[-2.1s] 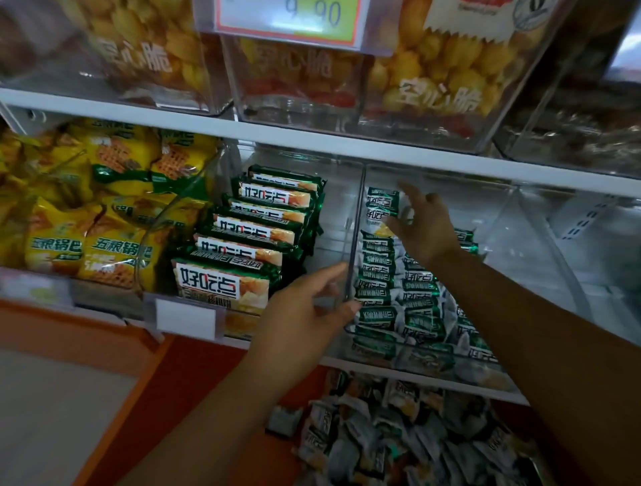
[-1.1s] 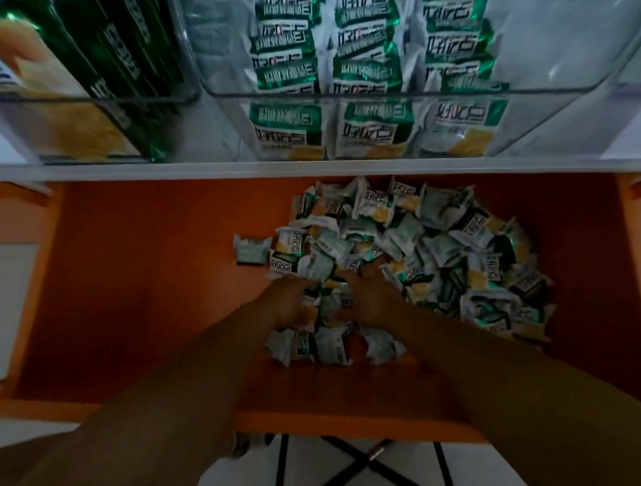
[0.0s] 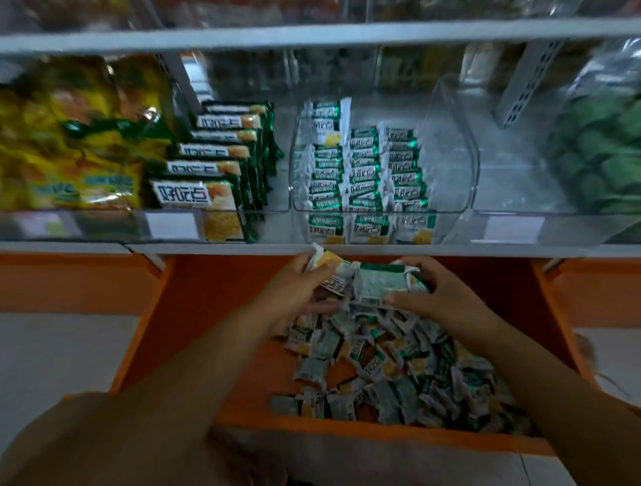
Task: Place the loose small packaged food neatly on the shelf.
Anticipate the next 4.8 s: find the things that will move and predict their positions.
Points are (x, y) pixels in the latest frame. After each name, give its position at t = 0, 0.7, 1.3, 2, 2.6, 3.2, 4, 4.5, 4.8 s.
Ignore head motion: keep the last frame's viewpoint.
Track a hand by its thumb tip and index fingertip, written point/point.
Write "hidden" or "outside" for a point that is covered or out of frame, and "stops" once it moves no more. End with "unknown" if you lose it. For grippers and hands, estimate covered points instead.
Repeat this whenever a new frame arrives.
small green-and-white biscuit packet: (413, 282) (350, 197) (332, 131) (327, 134) stops
small green-and-white biscuit packet: (381, 284) (290, 206) (272, 173) (267, 166) (290, 186) (307, 184) (328, 152) (327, 144) (327, 144)
small green-and-white biscuit packet: (332, 271) (259, 190) (245, 155) (243, 151) (260, 159) (263, 164) (260, 172) (299, 186) (312, 175)
left hand: (339, 259)/(326, 248) (289, 190)/(244, 169) (266, 152)/(227, 133) (257, 146)/(227, 127) (265, 151)/(239, 137) (284, 161)/(266, 153) (254, 166)/(247, 155) (293, 167)/(285, 156) (294, 169)/(288, 143)
right hand: (383, 294)/(389, 260) (347, 199)/(348, 181) (330, 134)/(333, 117) (324, 113)/(327, 114) (280, 208)/(272, 173) (296, 180)/(302, 165) (328, 139)/(338, 111) (303, 166)/(300, 149) (317, 168)/(318, 155)

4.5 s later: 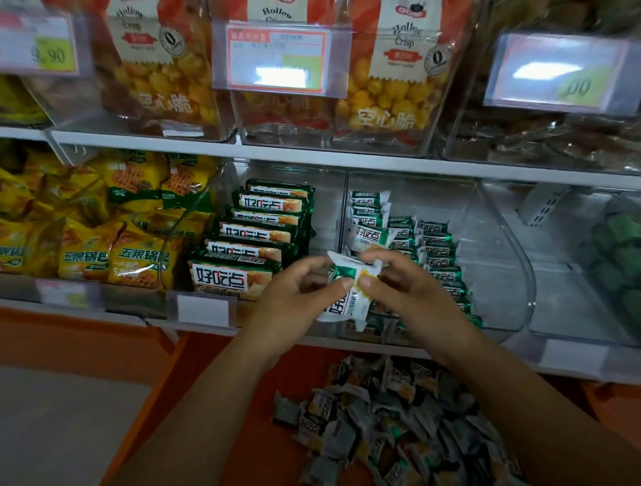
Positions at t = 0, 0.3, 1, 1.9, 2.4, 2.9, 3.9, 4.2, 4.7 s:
small green-and-white biscuit packet: (349, 291) (360, 276) (365, 252) (365, 245) stops
small green-and-white biscuit packet: hidden hidden hidden hidden (396, 476) (402, 479) (429, 321) (367, 268) (364, 269)
small green-and-white biscuit packet: hidden hidden hidden hidden hidden hidden (382, 378) (314, 300) (326, 295)
small green-and-white biscuit packet: hidden hidden hidden hidden (346, 440) (350, 449) (331, 312) (288, 271) (294, 268)
left hand: (349, 275)/(339, 260) (346, 274)/(341, 245) (346, 284)/(336, 245) (357, 454)/(357, 418) (340, 458)/(342, 408) (357, 471)/(346, 423) (361, 357)/(343, 286) (321, 299)/(295, 244) (328, 300)/(301, 242)
right hand: (361, 276)/(356, 256) (368, 271)/(368, 256) (368, 252)/(369, 228) (414, 467)/(411, 439) outside/(395, 440) outside/(397, 460) (419, 303)/(432, 287) (371, 265)/(379, 251) (383, 259)/(383, 234)

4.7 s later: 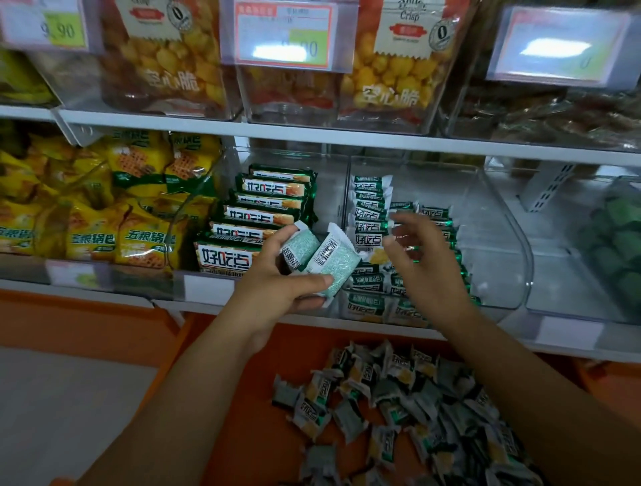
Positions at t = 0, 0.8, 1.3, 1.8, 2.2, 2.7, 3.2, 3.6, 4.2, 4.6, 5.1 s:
small green-and-white biscuit packet: (333, 262) (370, 287) (369, 297) (402, 256) (367, 262) (369, 253) stops
small green-and-white biscuit packet: (298, 246) (322, 255) (334, 258) (320, 246) (312, 251) (318, 262) (367, 284) (393, 258) (363, 279) stops
left hand: (331, 277)/(305, 222) (351, 265)/(329, 228) (366, 276)/(341, 229) (341, 255)/(320, 219) (313, 246)/(309, 213) (319, 256)/(310, 223) (353, 276)/(348, 258) (347, 272)/(336, 241) (343, 291)/(335, 247) (349, 404)/(355, 374) (358, 428)/(349, 396)
right hand: (385, 238)/(386, 214) (381, 298)/(373, 270) (370, 299)/(368, 282) (391, 263)/(394, 250) (370, 262)/(370, 241) (376, 256)/(383, 222) (385, 280)/(378, 295) (400, 260)/(404, 246) (368, 280)/(373, 262) (425, 386)/(417, 375) (399, 406)/(404, 387)

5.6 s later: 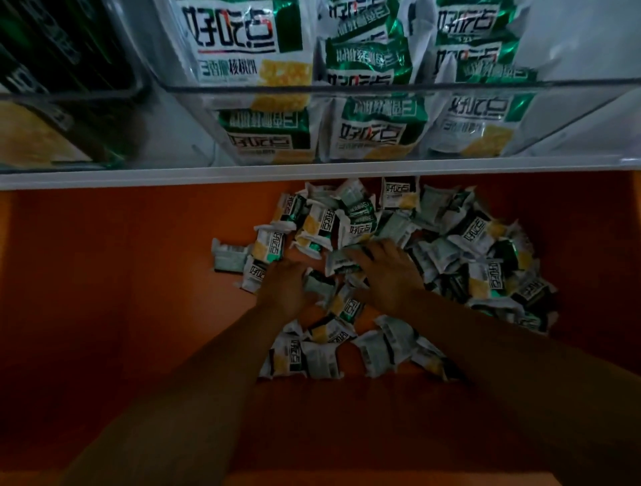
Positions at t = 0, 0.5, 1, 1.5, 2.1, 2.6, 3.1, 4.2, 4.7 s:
small green-and-white biscuit packet: hidden hidden (369, 302) (393, 330) (378, 280) (350, 178) outside hidden hidden
small green-and-white biscuit packet: hidden (345, 277) (374, 268) (363, 296) (280, 231) (196, 129) outside hidden outside
small green-and-white biscuit packet: (319, 287) (302, 282) (321, 235) (301, 228) (260, 187) (137, 77) hidden hidden hidden
left hand: (319, 295)/(306, 268) (307, 290)/(301, 274) (334, 233)/(310, 213) (345, 267)/(303, 197) (359, 295)/(261, 128) (249, 176)/(189, 66) unknown
right hand: (349, 289)/(348, 241) (357, 301)/(348, 262) (358, 301)/(359, 244) (355, 394)/(380, 268) (277, 392)/(356, 147) (331, 252)/(329, 172) outside unknown

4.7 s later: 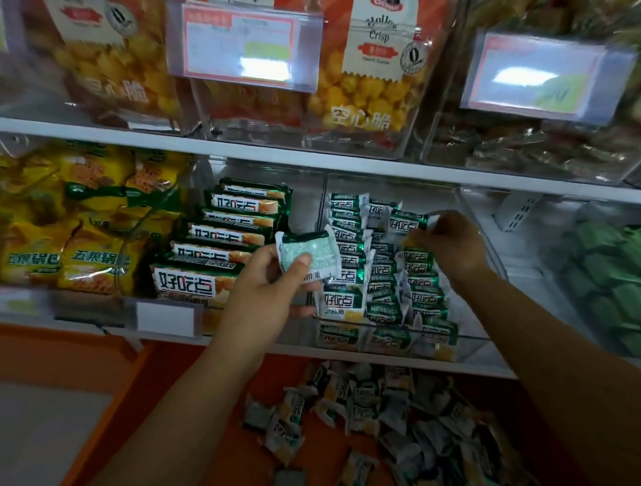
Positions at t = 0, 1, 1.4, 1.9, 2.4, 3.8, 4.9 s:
small green-and-white biscuit packet: (409, 226) (384, 224) stops
small green-and-white biscuit packet: (309, 257) (357, 305) (377, 318) (407, 248) (385, 242) hidden (382, 238)
small green-and-white biscuit packet: hidden hidden hidden hidden hidden (387, 452) (442, 441)
small green-and-white biscuit packet: hidden hidden hidden hidden hidden (362, 477) (367, 411)
left hand: (306, 259)/(302, 261) (361, 295)/(333, 271) (362, 315)/(363, 284) (328, 283)/(308, 239) (323, 283)/(313, 241) (361, 477)/(349, 476) (399, 456)/(371, 404)
right hand: (409, 233)/(429, 236) (358, 342)/(353, 294) (396, 306)/(380, 312) (406, 252)/(419, 235) (383, 241)/(386, 227) (388, 471)/(390, 422) (425, 457)/(442, 416)

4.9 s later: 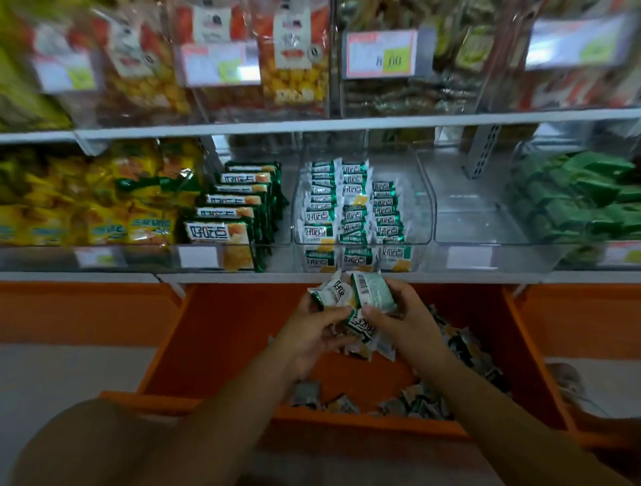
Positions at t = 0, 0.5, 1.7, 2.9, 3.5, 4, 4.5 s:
small green-and-white biscuit packet: (373, 292) (370, 267) (354, 199) (351, 195) stops
small green-and-white biscuit packet: (361, 324) (347, 289) (301, 214) (331, 217) (355, 204) (345, 200) (345, 200)
small green-and-white biscuit packet: (334, 293) (320, 260) (281, 200) (297, 211) (283, 209) (292, 216) (326, 229)
left hand: (353, 313)/(339, 292) (342, 279)/(315, 250) (292, 217)/(287, 199) (324, 221)/(292, 203) (293, 216)/(283, 203) (302, 214)/(289, 206) (322, 227)/(318, 231)
right hand: (364, 304)/(375, 281) (354, 305)/(362, 251) (359, 202)/(368, 201) (331, 229)/(337, 220) (362, 210)/(367, 198) (360, 197)/(363, 184) (331, 217)/(331, 211)

